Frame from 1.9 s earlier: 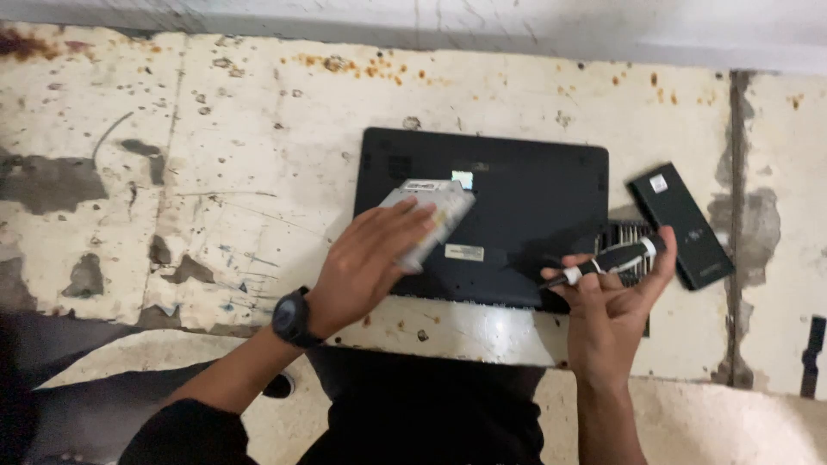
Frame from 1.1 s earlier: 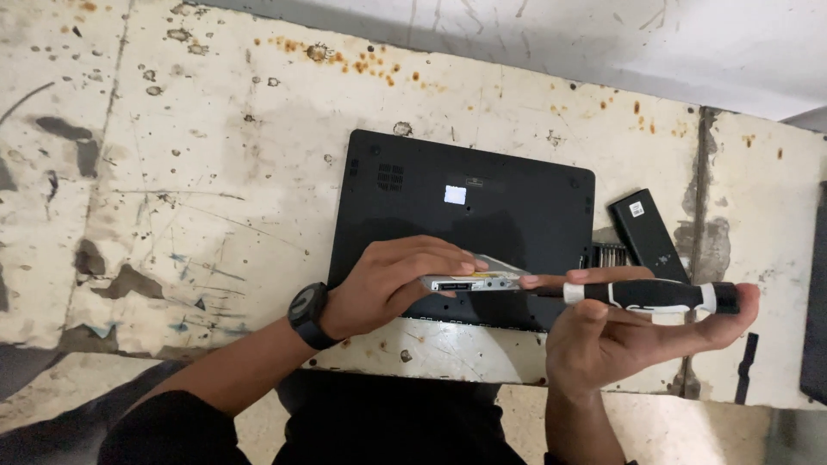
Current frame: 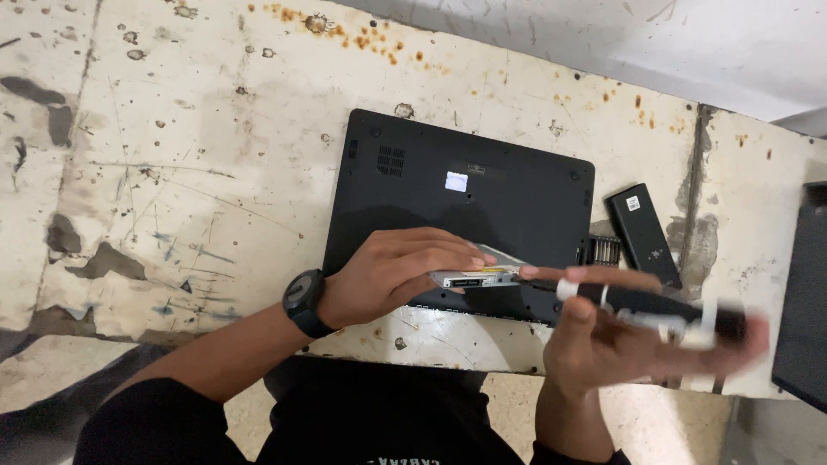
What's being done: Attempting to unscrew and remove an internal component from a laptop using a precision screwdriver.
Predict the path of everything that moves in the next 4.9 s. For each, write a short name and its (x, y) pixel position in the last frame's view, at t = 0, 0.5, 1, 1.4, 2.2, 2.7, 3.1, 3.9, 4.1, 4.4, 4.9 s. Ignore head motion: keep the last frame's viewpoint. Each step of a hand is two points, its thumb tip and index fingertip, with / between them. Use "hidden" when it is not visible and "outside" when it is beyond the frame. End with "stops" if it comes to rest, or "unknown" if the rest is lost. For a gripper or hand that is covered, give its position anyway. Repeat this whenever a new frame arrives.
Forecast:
silver optical drive: (476, 270) (464, 257) (454, 250) (447, 255) (447, 252) (444, 253) (442, 249) (447, 243) (446, 244) (448, 241) (450, 237)
black and white precision screwdriver: (638, 307) (615, 332) (618, 314) (612, 322) (602, 312) (602, 317) (609, 306) (591, 294) (610, 297) (593, 291) (597, 291)
left hand: (451, 280)/(480, 264) (454, 269)/(472, 259) (454, 268)/(476, 259) (460, 278)/(486, 274) (461, 276)/(487, 269) (462, 279)/(490, 271) (460, 271)/(488, 264) (460, 263)/(490, 258) stops
right hand: (590, 314)/(759, 330) (582, 309)/(688, 374) (599, 323)/(683, 329) (571, 320)/(572, 291) (569, 315)/(560, 277) (580, 300)/(552, 282) (572, 309)/(571, 280) (547, 314)/(594, 258) (602, 288)/(583, 285) (541, 309)/(584, 254) (563, 278)/(583, 285)

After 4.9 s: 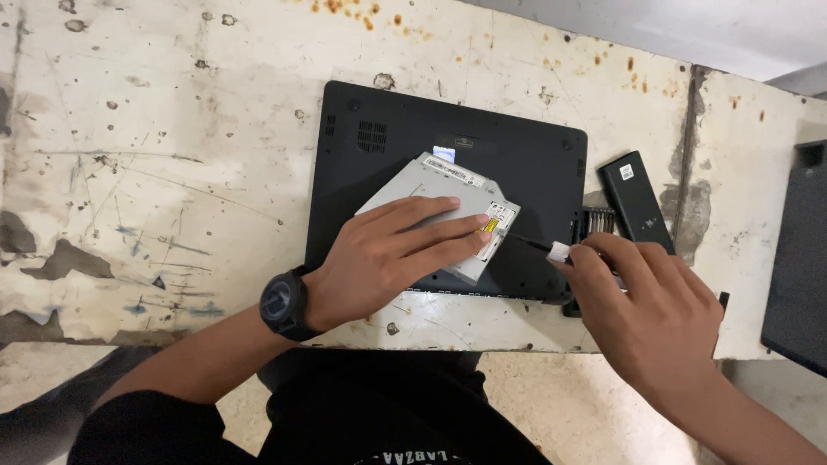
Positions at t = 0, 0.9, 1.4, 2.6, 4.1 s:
silver optical drive: (438, 216) (439, 198) (437, 198) (437, 201) (437, 208)
black and white precision screwdriver: (594, 265) (574, 247) (565, 240) (563, 268) (587, 272)
left hand: (452, 242)/(483, 237) (448, 232)/(471, 214) (448, 233)/(471, 213) (453, 238)/(487, 226) (454, 239)/(489, 229)
right hand: (559, 253)/(580, 260) (564, 246)/(516, 207) (554, 248)/(549, 214) (549, 274)/(529, 237) (619, 265)/(549, 258)

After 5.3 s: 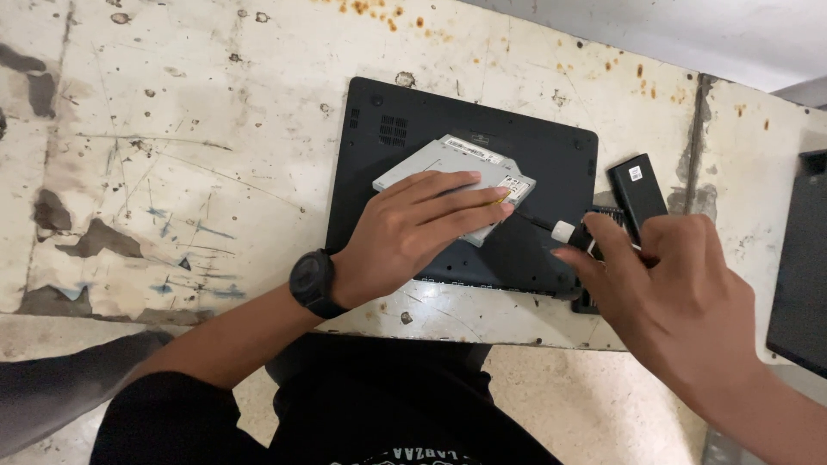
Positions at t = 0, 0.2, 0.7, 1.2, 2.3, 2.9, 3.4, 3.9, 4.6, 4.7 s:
silver optical drive: (456, 189) (455, 189) (454, 187) (454, 187) (455, 185) (432, 200) (435, 197) stops
black and white precision screwdriver: (598, 245) (613, 245) (610, 243) (612, 239) (616, 230) (585, 208) (579, 216) (586, 226) (586, 200) (582, 199)
small metal bracket: hidden hidden hidden hidden (544, 192) (527, 176) (517, 186) (522, 196) hidden hidden
left hand: (472, 216)/(504, 206) (471, 219)/(504, 206) (473, 213)/(502, 202) (471, 213)/(502, 205) (469, 210)/(500, 198) (430, 257)/(477, 242) (420, 267)/(473, 238) (535, 221)/(530, 183) (508, 170)/(511, 173) (511, 171)/(506, 162)
right hand: (569, 259)/(601, 232) (619, 241)/(578, 223) (577, 250)/(598, 220) (577, 242)/(588, 221) (594, 227)/(606, 210) (573, 212)/(578, 192) (568, 218)/(573, 198) (567, 228)/(579, 208) (594, 212)/(579, 177) (590, 209)/(573, 185)

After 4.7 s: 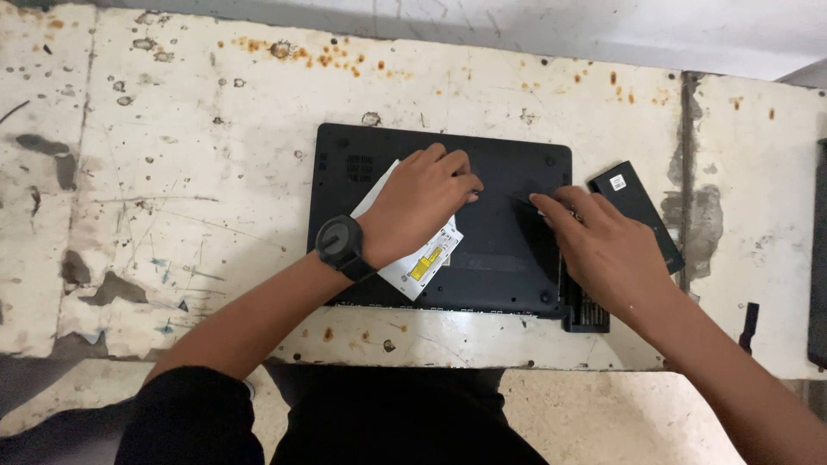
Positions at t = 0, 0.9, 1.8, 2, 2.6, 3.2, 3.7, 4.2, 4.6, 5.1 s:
silver optical drive: (403, 232) (399, 229) (424, 281) (428, 302) (428, 319) (413, 275) (398, 244) stops
black and white precision screwdriver: (547, 217) (556, 222) (525, 268) (535, 289) (535, 295) (524, 273) (453, 260) (442, 260) (446, 259) (445, 271)
left hand: (475, 196)/(472, 187) (445, 287)/(404, 198) (364, 248)/(418, 263) (377, 266)/(397, 304) (339, 242)/(450, 254) (397, 261)/(428, 213) (376, 238)/(405, 184) (373, 243)/(406, 198) (373, 244)/(406, 200) (371, 254)/(408, 207)
right hand: (555, 226)/(536, 204) (558, 233)/(536, 185) (484, 278)/(486, 269) (497, 290)/(503, 295) (501, 290)/(500, 297) (505, 280)/(517, 253) (448, 260)/(443, 231) (435, 260)/(429, 232) (437, 261)/(435, 233) (441, 274)/(432, 235)

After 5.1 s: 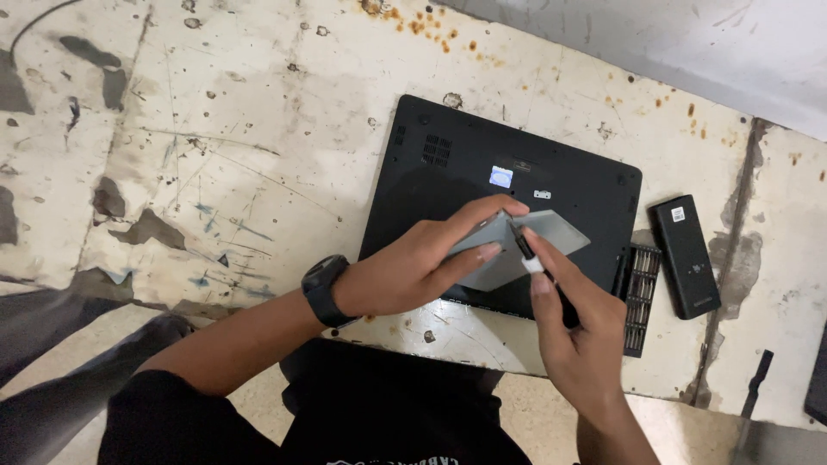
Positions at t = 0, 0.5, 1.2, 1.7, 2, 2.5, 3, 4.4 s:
silver optical drive: (510, 248) (528, 196) (546, 189) (541, 180) (541, 179) (537, 180) (537, 177) (532, 170)
black and white precision screwdriver: (544, 279) (570, 299) (597, 255) (613, 250) (618, 245) (616, 246) (620, 233) (631, 245)
left hand: (491, 251)/(526, 207) (480, 239)/(528, 214) (516, 229)/(557, 176) (513, 219)/(549, 161) (514, 219)/(547, 162) (516, 213)/(546, 157) (514, 212)/(544, 156) (510, 206)/(537, 149)
right hand: (540, 282)/(534, 239) (555, 297)/(528, 264) (583, 245)/(588, 218) (586, 235)/(613, 225) (600, 234)/(606, 217) (599, 240)/(605, 207) (607, 225)/(607, 199) (572, 241)/(676, 216)

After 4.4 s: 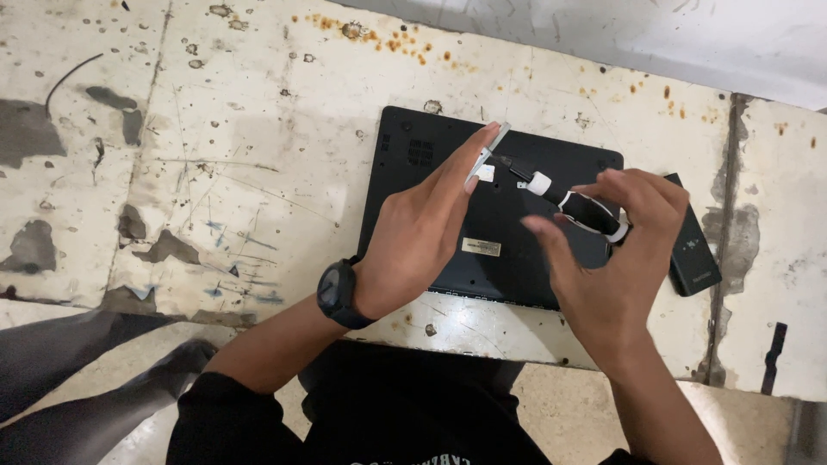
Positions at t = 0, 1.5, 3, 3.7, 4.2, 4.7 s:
silver optical drive: (487, 152) (438, 142) (431, 146) (469, 208) (467, 197) (465, 195)
black and white precision screwdriver: (581, 209) (596, 238) (629, 261) (645, 278) (613, 284) (620, 275)
left hand: (474, 189)/(487, 132) (427, 147)/(425, 97) (424, 142)/(408, 104) (469, 193)/(489, 167) (465, 182)/(479, 159) (463, 178)/(479, 154)
right hand: (533, 214)/(612, 176) (603, 262)/(589, 212) (629, 247)/(600, 251) (593, 260)/(595, 253) (557, 281)/(567, 268) (561, 273)/(566, 260)

